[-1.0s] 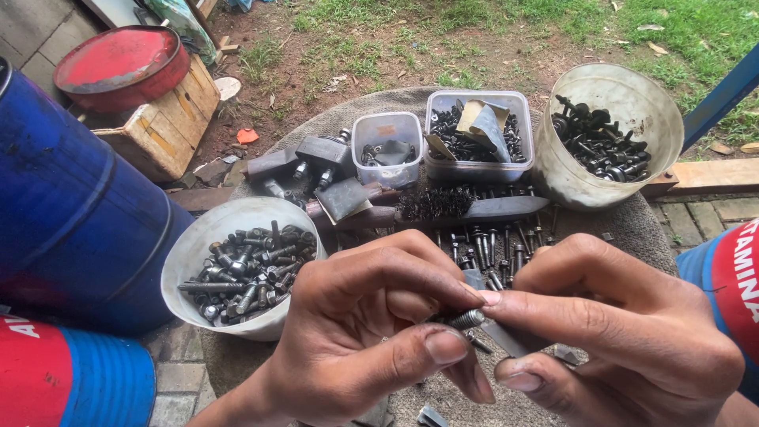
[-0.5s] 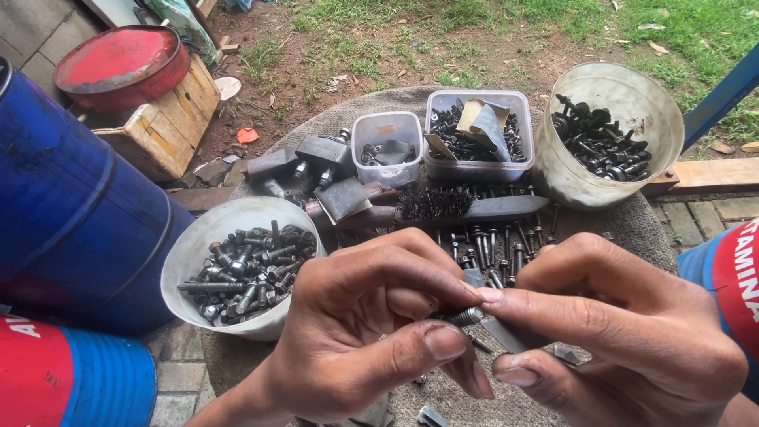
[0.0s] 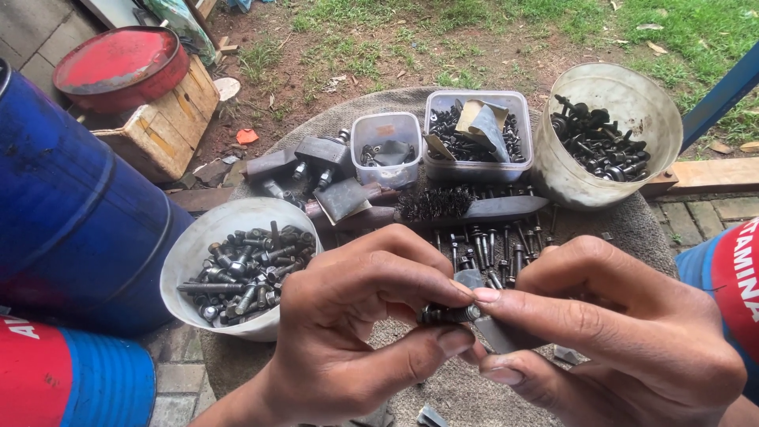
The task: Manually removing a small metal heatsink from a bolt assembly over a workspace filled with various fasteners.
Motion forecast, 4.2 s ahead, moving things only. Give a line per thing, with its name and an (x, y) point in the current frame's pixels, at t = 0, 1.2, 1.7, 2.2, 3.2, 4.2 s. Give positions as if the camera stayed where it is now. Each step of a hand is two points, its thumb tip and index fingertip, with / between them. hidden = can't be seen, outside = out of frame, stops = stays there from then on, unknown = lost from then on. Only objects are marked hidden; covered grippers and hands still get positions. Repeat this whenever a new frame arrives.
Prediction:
short threaded steel bolt: (451, 314) (444, 316) (453, 312) (455, 313) (437, 312) (441, 366)
small gray metal heatsink: (493, 323) (484, 323) (483, 321) (485, 324) (481, 301) (480, 303)
left hand: (464, 337)/(465, 297) (463, 316)/(439, 294) (462, 323)/(443, 316) (466, 352)/(472, 366) (462, 330)/(465, 240) (460, 401)/(500, 286)
right hand: (488, 350)/(487, 285) (479, 361)/(487, 289) (478, 357)/(484, 285) (483, 360)/(481, 292) (488, 325)/(499, 264) (530, 306)/(507, 289)

